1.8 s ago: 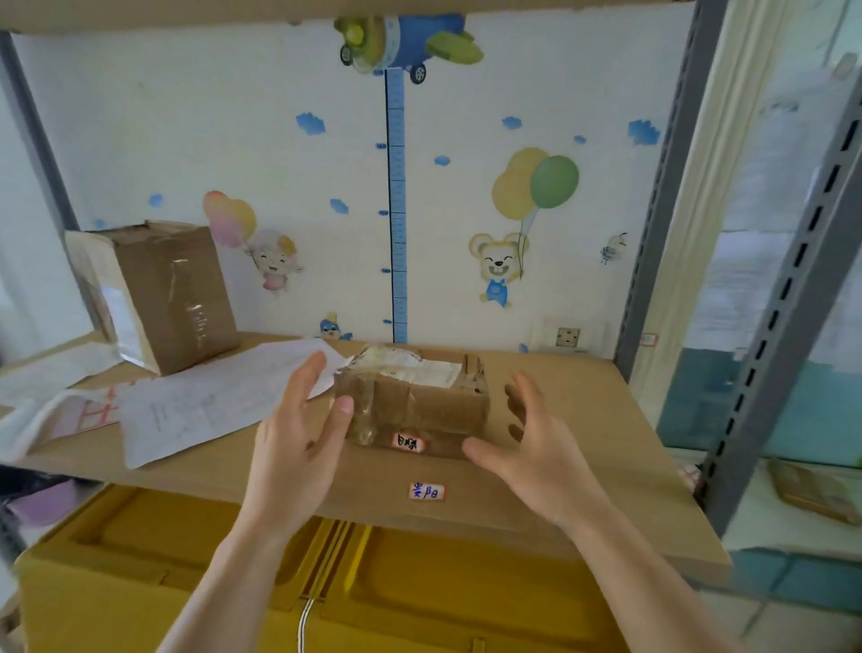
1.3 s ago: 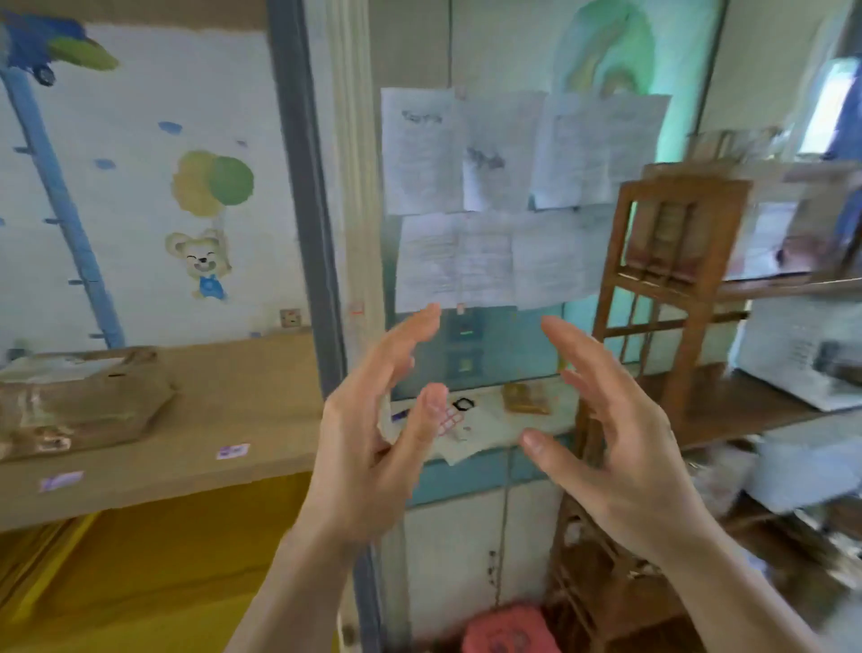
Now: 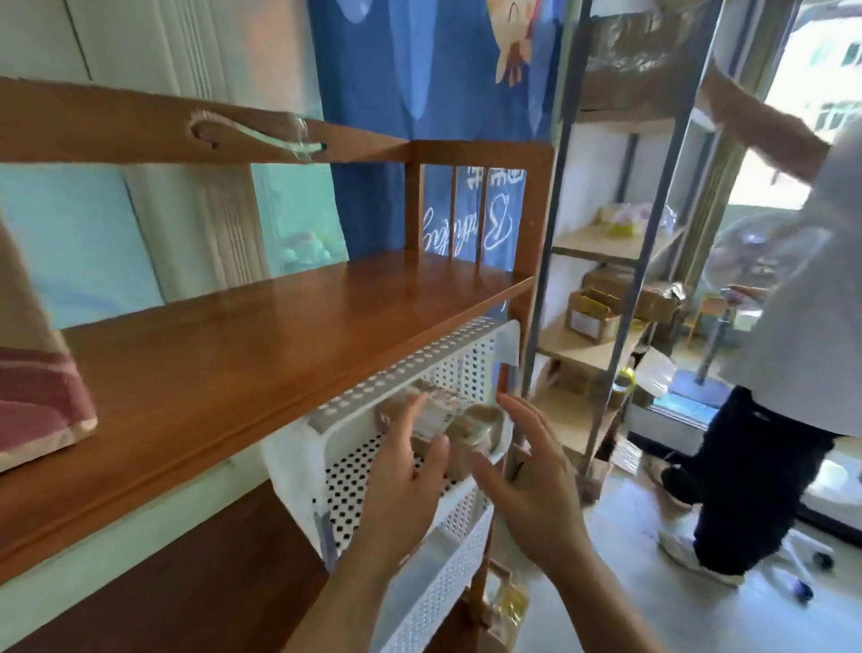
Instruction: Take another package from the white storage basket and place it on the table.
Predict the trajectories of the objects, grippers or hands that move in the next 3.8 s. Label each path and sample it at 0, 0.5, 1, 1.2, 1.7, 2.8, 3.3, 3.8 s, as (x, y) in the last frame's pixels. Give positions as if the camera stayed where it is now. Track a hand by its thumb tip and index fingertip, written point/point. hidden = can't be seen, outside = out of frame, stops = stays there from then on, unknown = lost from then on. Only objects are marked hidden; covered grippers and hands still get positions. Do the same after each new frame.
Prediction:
long cardboard box with barcode label and red-printed tape: (442, 421) (456, 416) (551, 489) (517, 626) hidden hidden hidden hidden
left hand: (446, 426)/(434, 386) (412, 393)/(415, 401) (470, 515)/(440, 532) outside unknown
right hand: (466, 449)/(488, 397) (451, 454)/(471, 410) (606, 557)/(652, 453) outside/(747, 570) unknown

